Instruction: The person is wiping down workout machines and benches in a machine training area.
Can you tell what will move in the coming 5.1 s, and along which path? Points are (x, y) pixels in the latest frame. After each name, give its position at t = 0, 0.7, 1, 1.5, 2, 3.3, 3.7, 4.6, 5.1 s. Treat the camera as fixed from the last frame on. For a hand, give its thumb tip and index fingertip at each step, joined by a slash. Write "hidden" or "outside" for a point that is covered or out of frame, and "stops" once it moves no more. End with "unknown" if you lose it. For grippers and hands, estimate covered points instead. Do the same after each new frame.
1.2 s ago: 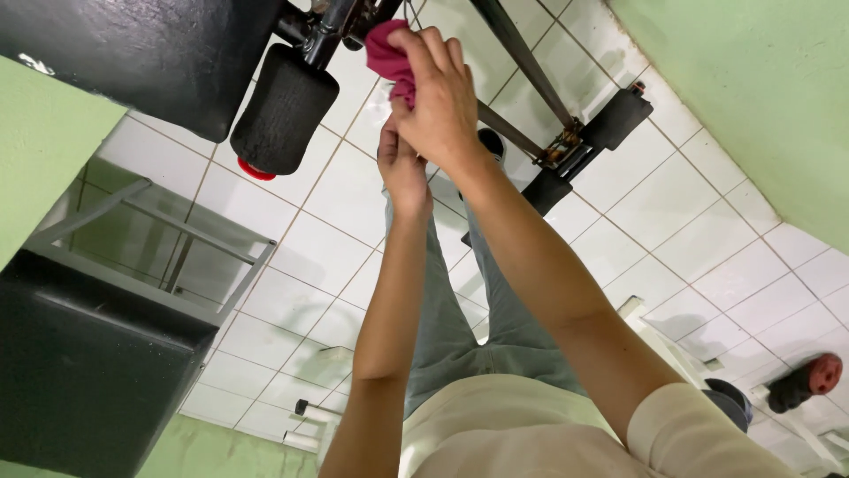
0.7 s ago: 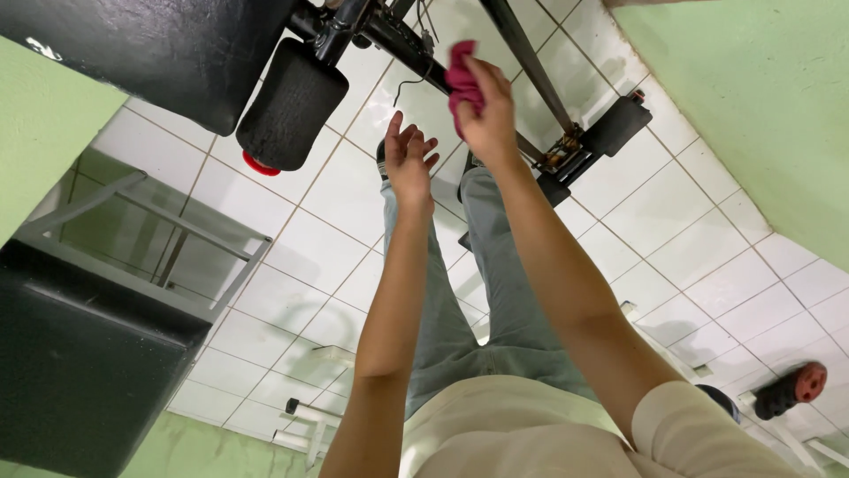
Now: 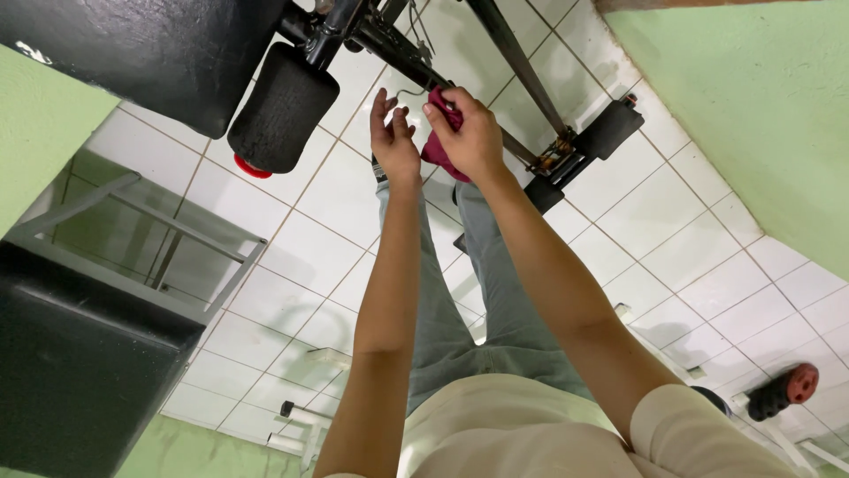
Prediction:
magenta cleaning cloth: (442, 130) (467, 71) (447, 82) (453, 91) (444, 6) (474, 11) (490, 44) (488, 50) (520, 84)
thin dark cable: (422, 88) (445, 69) (438, 54) (435, 55) (421, 57) stops
left hand: (401, 114)/(383, 91) (447, 98)/(439, 82) (435, 102)/(428, 90) (426, 99)/(417, 89) (472, 111)/(470, 104) (469, 114)/(473, 97) (473, 116)/(477, 103) (485, 107)/(466, 74) (445, 132)/(448, 112)
right hand: (428, 111)/(443, 100) (463, 69)/(460, 54) (448, 97)/(445, 56) (454, 100)/(460, 88) outside (460, 13)/outside (478, 50)/(501, 9) (490, 64)/(505, 17) (515, 87)/(531, 60)

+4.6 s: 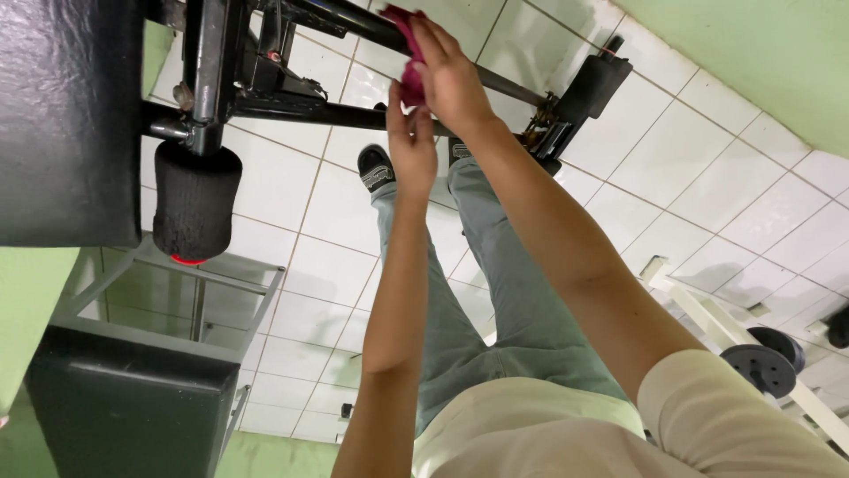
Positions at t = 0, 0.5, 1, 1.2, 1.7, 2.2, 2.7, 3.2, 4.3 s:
magenta cleaning cloth: (410, 56) (456, 79) (372, 100) (393, 115) (454, 122) (509, 134) (435, 38) (398, 35) (535, 105)
left hand: (422, 116)/(395, 85) (386, 153)/(384, 132) (321, 168)/(319, 142) (372, 160)/(372, 139) (457, 154)/(454, 145) (500, 165)/(491, 148) (447, 115)/(434, 83) (429, 96)/(400, 63) (529, 139)/(525, 130)
right hand: (418, 67)/(415, 18) (454, 83)/(459, 52) (356, 121)/(369, 90) (383, 118)/(399, 99) (449, 133)/(460, 118) (504, 143)/(513, 120) (423, 61)/(451, 31) (383, 53)/(400, 17) (525, 119)/(538, 100)

